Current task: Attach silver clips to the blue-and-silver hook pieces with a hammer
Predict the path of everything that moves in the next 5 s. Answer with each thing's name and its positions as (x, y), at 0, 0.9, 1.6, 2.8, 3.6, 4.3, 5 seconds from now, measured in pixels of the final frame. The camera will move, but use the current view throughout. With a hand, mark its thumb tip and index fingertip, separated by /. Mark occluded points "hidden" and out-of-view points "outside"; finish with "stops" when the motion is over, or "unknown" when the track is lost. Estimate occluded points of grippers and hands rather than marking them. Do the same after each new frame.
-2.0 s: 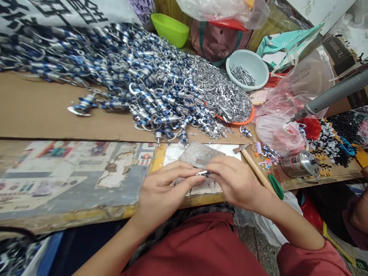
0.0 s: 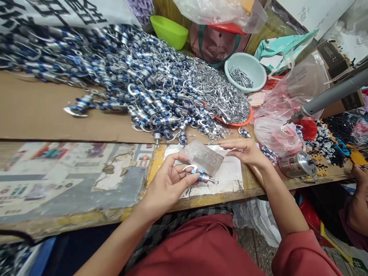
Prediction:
wooden-handled hammer: (257, 173) (257, 173) (257, 173) (249, 166) (257, 180) stops
left hand: (203, 173)/(188, 162) (201, 174)/(181, 167) (201, 175)/(180, 170) (201, 175)/(192, 165) (200, 174)/(202, 173) (200, 175)/(202, 162) (200, 177)/(200, 175)
right hand: (226, 152)/(219, 145) (204, 170)/(196, 172) (239, 165)/(231, 159) (252, 171)/(248, 162) (229, 139)/(223, 134) (206, 172)/(200, 170) (207, 187)/(204, 176)

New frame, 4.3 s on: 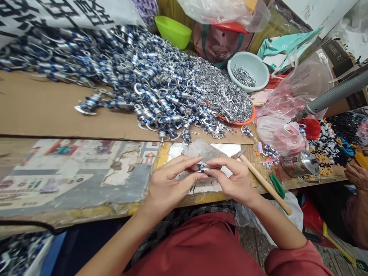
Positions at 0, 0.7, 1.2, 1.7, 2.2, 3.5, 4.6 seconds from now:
wooden-handled hammer: (260, 178) (260, 178) (260, 178) (260, 178) hidden (240, 167) (259, 177)
blue-and-silver hook piece: (202, 167) (207, 174) (207, 176) (204, 173) (205, 172) (203, 172) (206, 173)
left hand: (204, 172)/(205, 159) (204, 174)/(204, 172) (207, 177)/(207, 173) (205, 172)/(194, 151) (205, 172)/(192, 149) (207, 170)/(192, 149) (202, 172)/(201, 172)
right hand: (209, 169)/(204, 167) (210, 184)/(209, 173) (214, 180)/(207, 180) (240, 134)/(233, 123) (225, 145)/(220, 144) (247, 177)/(241, 160) (233, 133)/(227, 133)

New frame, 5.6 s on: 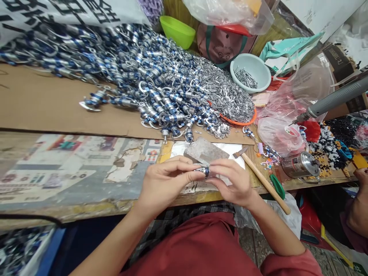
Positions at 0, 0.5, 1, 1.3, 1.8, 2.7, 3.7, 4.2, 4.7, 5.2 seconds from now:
wooden-handled hammer: (260, 176) (260, 176) (260, 176) (260, 176) (260, 176) (245, 162) (255, 162) (259, 166) (266, 174) (266, 174)
blue-and-silver hook piece: (204, 170) (207, 172) (206, 172) (205, 170) (206, 170) (208, 169) (111, 160) (21, 150) stops
blue-and-silver hook piece: (94, 101) (94, 101) (94, 101) (94, 101) (94, 101) (94, 101) (94, 101) (143, 110) (203, 168) (210, 170)
left hand: (203, 173)/(201, 171) (205, 176)/(204, 172) (211, 175)/(198, 153) (210, 173)/(195, 152) (210, 173)/(196, 151) (211, 172)/(194, 149) unknown
right hand: (211, 179)/(205, 172) (214, 179)/(207, 178) (240, 134)/(232, 134) (235, 137)/(230, 134) (204, 166)/(198, 166) (251, 179)/(242, 163) (254, 162)/(253, 157) (228, 136)/(223, 135) (215, 163)/(209, 165) (219, 175)/(212, 172)

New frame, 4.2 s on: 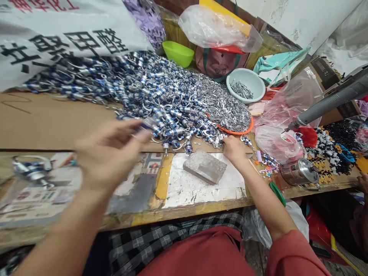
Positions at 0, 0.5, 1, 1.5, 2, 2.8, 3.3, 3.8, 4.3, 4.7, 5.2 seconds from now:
wooden-handled hammer: (258, 174) (262, 183) (262, 183) (262, 183) (262, 183) (262, 183) (262, 183) (262, 183) (256, 174) (242, 179) (254, 172)
blue-and-silver hook piece: (146, 126) (202, 178) (208, 180) (205, 186) (207, 182) stops
left hand: (153, 133)/(143, 121) (206, 182)/(201, 160) (202, 176)/(204, 177) (201, 179)/(204, 185) (208, 182)/(200, 167) (207, 182)/(188, 173) (206, 181)/(189, 173) (206, 182)/(189, 174) (206, 182)/(188, 174) (208, 182)/(188, 174) (208, 182)/(198, 172)
right hand: (227, 145)/(222, 144) (213, 173)/(208, 175) (217, 186)/(209, 182) (219, 187)/(207, 189) (227, 156)/(221, 156) (218, 177)/(207, 179) (212, 178)/(206, 179) (199, 177)/(196, 176) (255, 176)/(256, 170) (247, 190)/(234, 176) (252, 181)/(249, 168)

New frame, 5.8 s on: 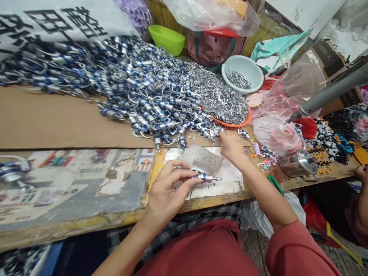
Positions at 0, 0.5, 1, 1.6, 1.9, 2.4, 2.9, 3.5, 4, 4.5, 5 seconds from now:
wooden-handled hammer: (255, 171) (260, 180) (260, 180) (260, 180) (260, 180) (260, 180) (260, 180) (260, 180) (252, 169) (236, 181) (239, 179)
left hand: (197, 177)/(198, 176) (200, 174)/(202, 163) (200, 175)/(203, 168) (200, 176)/(203, 176) (203, 181)/(201, 169) (205, 179)/(197, 159) (203, 178)/(189, 152) stops
right hand: (224, 142)/(218, 139) (211, 163)/(204, 168) (205, 170)/(199, 173) (218, 180)/(206, 182) (209, 181)/(205, 179) (226, 134)/(220, 130) (211, 167)/(204, 171) (192, 173)/(188, 171) (249, 170)/(249, 165) (239, 184)/(224, 169) (241, 183)/(233, 167)

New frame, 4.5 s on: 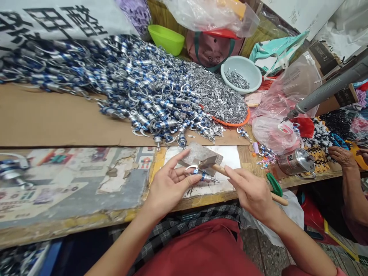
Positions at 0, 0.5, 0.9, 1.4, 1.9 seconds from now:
wooden-handled hammer: (236, 177) (239, 176) (249, 163) stops
blue-and-silver hook piece: (201, 176) (203, 176) (203, 176) (204, 188) (204, 168)
left hand: (205, 174)/(188, 150) (206, 174)/(188, 150) (205, 177)/(192, 155) (197, 193)/(207, 181) (199, 170)/(199, 166)
right hand: (239, 181)/(225, 165) (241, 180)/(233, 164) (243, 154)/(239, 149) (225, 132)/(219, 133) (211, 150)/(206, 151)

